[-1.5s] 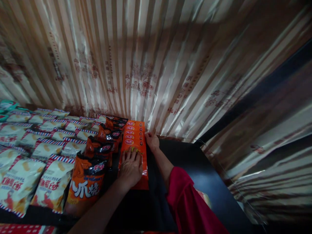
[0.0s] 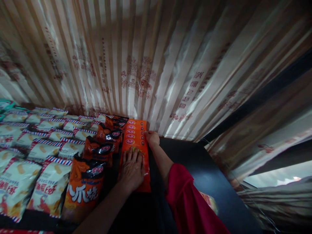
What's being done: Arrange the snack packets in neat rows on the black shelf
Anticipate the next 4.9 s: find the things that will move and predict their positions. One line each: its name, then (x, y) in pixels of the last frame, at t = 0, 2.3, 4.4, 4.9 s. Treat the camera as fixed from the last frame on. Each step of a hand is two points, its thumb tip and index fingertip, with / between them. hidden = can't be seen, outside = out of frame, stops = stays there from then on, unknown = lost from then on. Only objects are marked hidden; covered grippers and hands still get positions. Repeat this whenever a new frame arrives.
right hand: (145, 132)/(145, 134) outside unknown

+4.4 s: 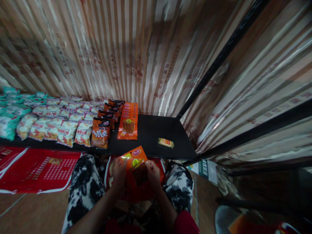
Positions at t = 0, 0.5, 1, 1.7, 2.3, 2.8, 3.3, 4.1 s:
orange spicy-strip snack packet: (136, 166) (137, 163) (137, 160) (136, 156) (136, 153) (136, 152) (137, 153) (135, 155)
left hand: (126, 158)/(125, 159) (127, 159)/(129, 163) (128, 159)/(130, 164) (129, 157)/(130, 159) unknown

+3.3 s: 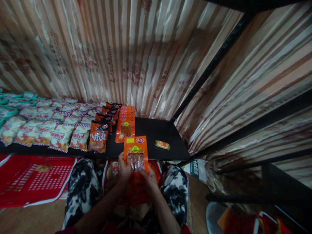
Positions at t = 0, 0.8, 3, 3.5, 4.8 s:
orange spicy-strip snack packet: (136, 155) (135, 157) (131, 157) (131, 154) (127, 141)
left hand: (127, 157)/(125, 153) (131, 159)/(133, 157) unknown
right hand: (140, 168)/(140, 162) (135, 170)/(134, 165) (139, 159)/(138, 162) (140, 153)/(139, 156) (134, 137)/(134, 135)

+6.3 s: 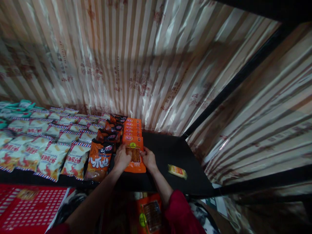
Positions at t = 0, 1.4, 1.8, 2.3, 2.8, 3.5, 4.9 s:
left hand: (128, 151)/(126, 144) (136, 149)/(135, 142) stops

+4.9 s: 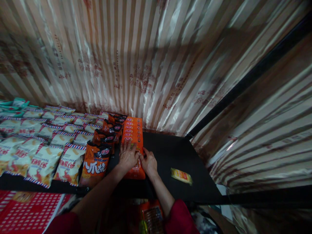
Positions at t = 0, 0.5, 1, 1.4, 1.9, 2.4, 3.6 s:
right hand: (142, 154)/(143, 148) (141, 154)/(143, 148) (141, 154)/(143, 148) (142, 154)/(143, 148) (143, 148)/(139, 141) (141, 146)/(138, 140) (144, 146)/(142, 140)

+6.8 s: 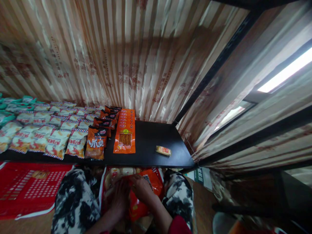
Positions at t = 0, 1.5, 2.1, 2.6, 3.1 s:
left hand: (127, 196)/(131, 185) (124, 192)/(127, 181) (125, 188)/(127, 180) (123, 187)/(125, 186) (121, 188)/(124, 189)

